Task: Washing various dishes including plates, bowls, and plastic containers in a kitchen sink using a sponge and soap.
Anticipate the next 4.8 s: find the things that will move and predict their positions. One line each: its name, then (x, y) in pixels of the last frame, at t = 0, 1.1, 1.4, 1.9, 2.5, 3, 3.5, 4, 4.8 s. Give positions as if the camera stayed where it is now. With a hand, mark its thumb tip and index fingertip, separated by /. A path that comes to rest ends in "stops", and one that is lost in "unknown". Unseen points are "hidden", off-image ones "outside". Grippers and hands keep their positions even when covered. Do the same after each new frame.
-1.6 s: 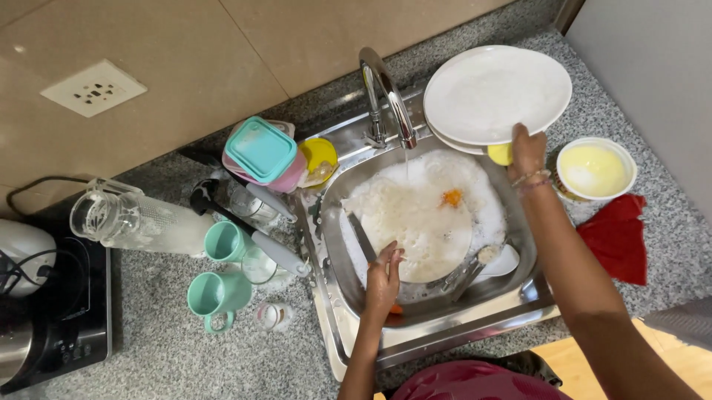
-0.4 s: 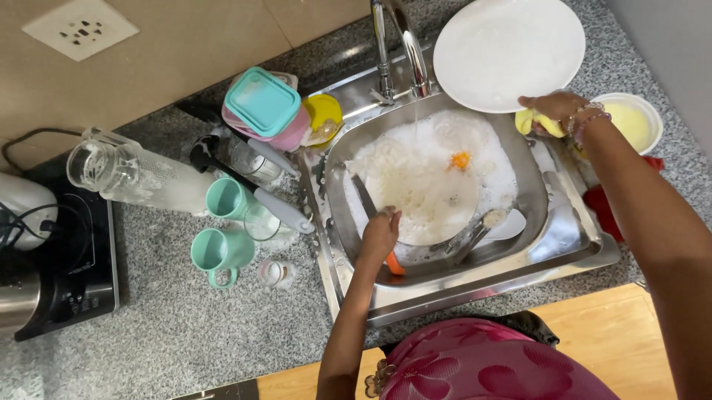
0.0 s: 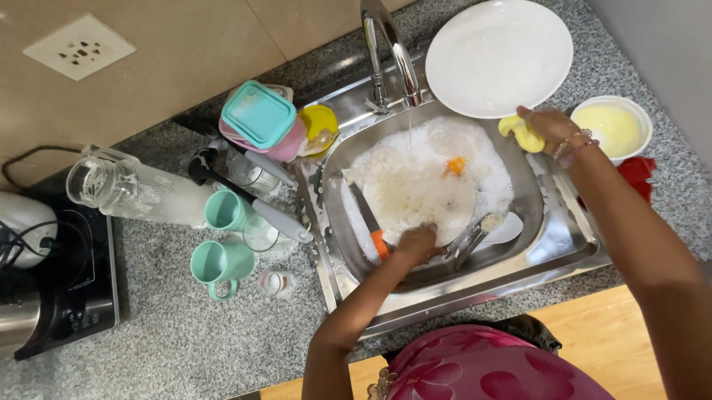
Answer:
white oval plate: (418, 200) (418, 200) (418, 200) (416, 197) (414, 199) (422, 190) (458, 204) (397, 198) (417, 188)
yellow sponge: (521, 132) (492, 199) (481, 214) (482, 222) (471, 226) (470, 225) (534, 229) (455, 148) (408, 129)
left hand: (446, 252)/(431, 232) (440, 241)/(437, 240) (443, 234)/(440, 236) (449, 228)/(444, 226) (437, 230)/(439, 226) (455, 228)/(447, 225) (392, 185)/(388, 199) (347, 188)/(365, 199) (386, 189)/(390, 200)
right hand: (515, 107)/(523, 130) (477, 179)/(485, 192) (466, 199)/(473, 204) (468, 205)/(477, 211) (457, 201)/(457, 212) (451, 197)/(461, 195) (500, 197)/(500, 184) (447, 153)/(455, 142) (399, 132)/(398, 130)

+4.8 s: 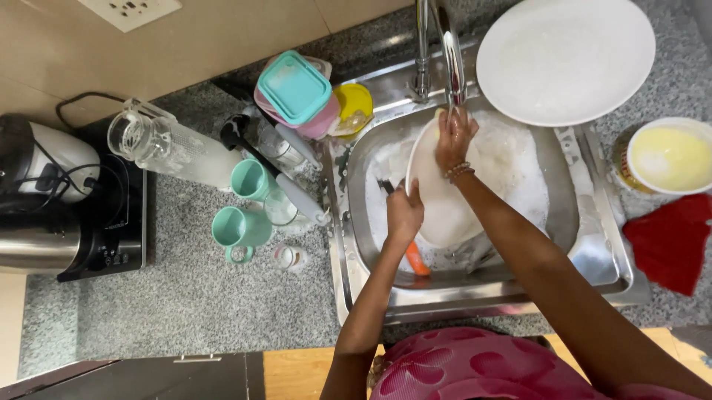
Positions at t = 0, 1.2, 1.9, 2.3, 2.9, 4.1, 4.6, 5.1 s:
white oval plate: (445, 181) (451, 170) (448, 176) (451, 178) (451, 179) (448, 171) (445, 159) (437, 158)
yellow sponge: (447, 114) (435, 106) (485, 167) (684, 125) (675, 138) (685, 138) (432, 149) (447, 114)
left hand: (413, 175)/(415, 187) (421, 183)/(415, 192) (408, 177)/(402, 190) (412, 178)/(406, 186) (413, 181)/(407, 193) (409, 172)/(406, 177) (415, 156)/(410, 161) (411, 166)/(406, 164)
right hand: (437, 116)/(437, 113) (422, 106)/(430, 112) (478, 154)/(475, 163) (617, 125)/(683, 108) (623, 136)/(651, 144) outside/(681, 125) (461, 142)/(443, 135) (433, 139)/(435, 116)

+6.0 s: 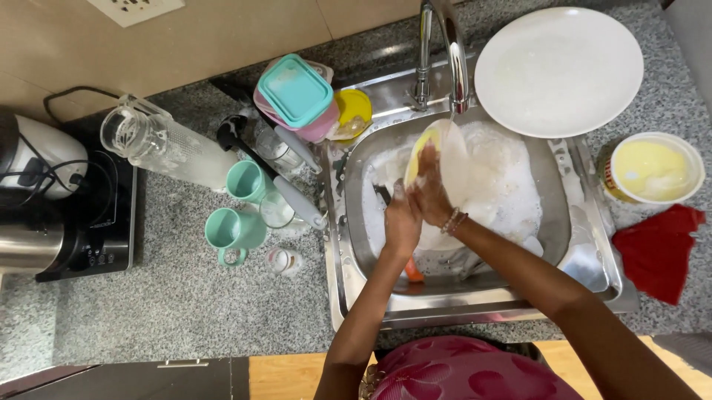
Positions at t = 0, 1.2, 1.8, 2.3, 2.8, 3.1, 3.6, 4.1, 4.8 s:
white oval plate: (437, 180) (436, 187) (434, 181) (434, 180) (434, 179) (442, 179) (446, 187) (449, 189) (443, 197)
yellow sponge: (424, 150) (420, 139) (409, 131) (417, 168) (434, 141) (450, 118) (456, 144) (458, 127) (430, 163)
left hand: (412, 189)/(410, 184) (405, 191)/(403, 183) (410, 175)/(408, 170) (405, 186)/(404, 177) (407, 190)/(403, 178) (411, 198)/(407, 184) (422, 184)/(420, 172) (420, 191)/(418, 171) (416, 183)/(415, 175)
right hand: (426, 158)/(443, 127) (418, 153)/(424, 132) (418, 116)/(422, 114) (410, 184)/(440, 154) (437, 146)/(452, 125) (457, 129)/(457, 112) (457, 149)/(451, 146) (469, 127)/(464, 120) (415, 169)/(428, 152)

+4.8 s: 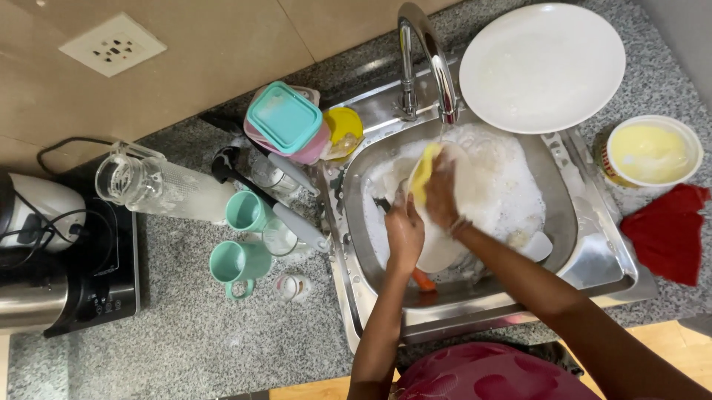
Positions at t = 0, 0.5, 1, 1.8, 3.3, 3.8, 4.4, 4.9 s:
white oval plate: (443, 206) (435, 208) (436, 202) (432, 204) (414, 167) (423, 172) stops
yellow sponge: (425, 171) (399, 162) (422, 227) (422, 240) (422, 127) (435, 119) (427, 131) (445, 114)
left hand: (414, 195)/(412, 187) (407, 201)/(405, 196) (397, 195)/(398, 202) (389, 200)/(382, 198) (425, 199)/(400, 165) (425, 208)/(403, 174) (422, 200)/(405, 183) (427, 207)/(398, 182)
right hand: (411, 179)/(422, 160) (401, 145)/(413, 143) (420, 238)/(415, 211) (431, 252)/(427, 243) (408, 144)/(416, 117) (420, 135)/(416, 128) (406, 160)/(412, 135) (438, 112)/(455, 115)

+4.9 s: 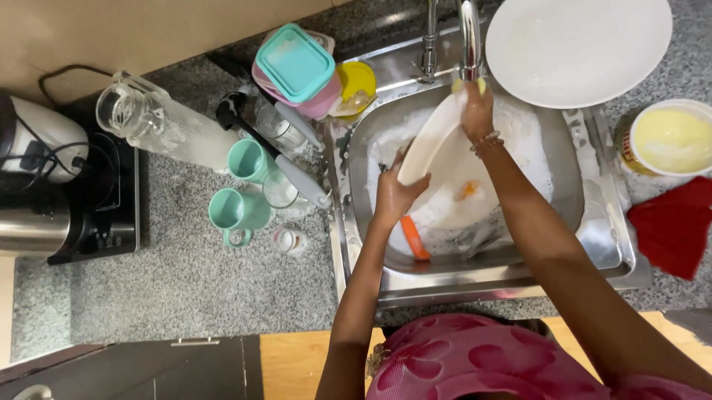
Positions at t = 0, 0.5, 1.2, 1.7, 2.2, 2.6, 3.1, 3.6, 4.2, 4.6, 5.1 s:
white oval plate: (436, 144) (427, 148) (438, 147) (432, 155) (444, 148) (438, 143) (444, 150) (431, 147) (437, 154) (431, 156) (465, 167)
yellow sponge: (469, 87) (444, 114) (464, 89) (441, 127) (471, 88) (465, 97) (479, 100) (459, 101) (445, 104) (443, 168) (470, 173)
left hand: (439, 181)/(412, 152) (431, 172)/(414, 146) (437, 174)/(425, 161) (447, 168)/(429, 160) (441, 178)/(422, 156) (443, 161)/(428, 146) (437, 175)/(415, 149) (436, 165)/(417, 144) (445, 166)/(432, 152) (419, 133)/(413, 153) (466, 161)/(461, 162)
right hand: (462, 84)/(479, 90) (436, 116)/(442, 108) (460, 94)/(459, 91) (428, 122)/(448, 103) (461, 86)/(460, 91) (455, 109)/(457, 95) (475, 81)/(479, 97) (449, 113)/(459, 96) (449, 98)/(446, 96) (435, 163)/(454, 161) (487, 141)/(466, 152)

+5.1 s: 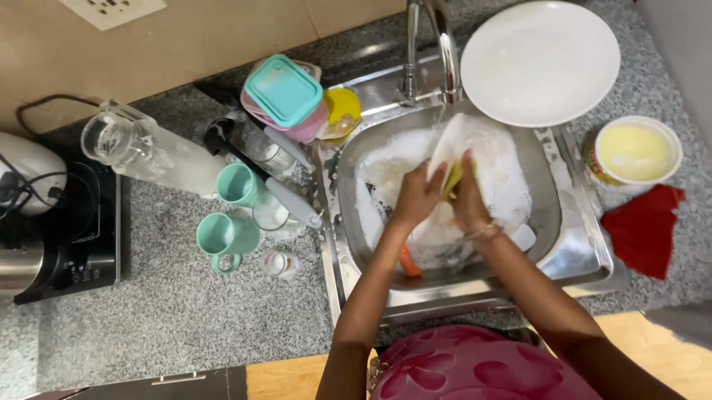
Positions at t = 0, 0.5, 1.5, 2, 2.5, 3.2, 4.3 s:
white oval plate: (449, 172) (486, 223) (540, 140) (545, 106) (550, 71) (544, 60) (549, 70)
yellow sponge: (454, 179) (528, 250) (571, 199) (561, 164) (552, 159) (691, 130) (619, 146)
left hand: (450, 167)/(446, 168) (519, 254)/(524, 235) (510, 179)/(516, 174) (514, 145)/(519, 140) (521, 119)/(526, 113) (520, 124)/(525, 95) (401, 164)/(391, 150)
right hand: (469, 148)/(449, 160) (506, 226)/(510, 235) (576, 175)/(568, 160) (581, 131)/(566, 123) (578, 126)/(549, 153) (677, 139)/(685, 127) (605, 138)/(614, 163)

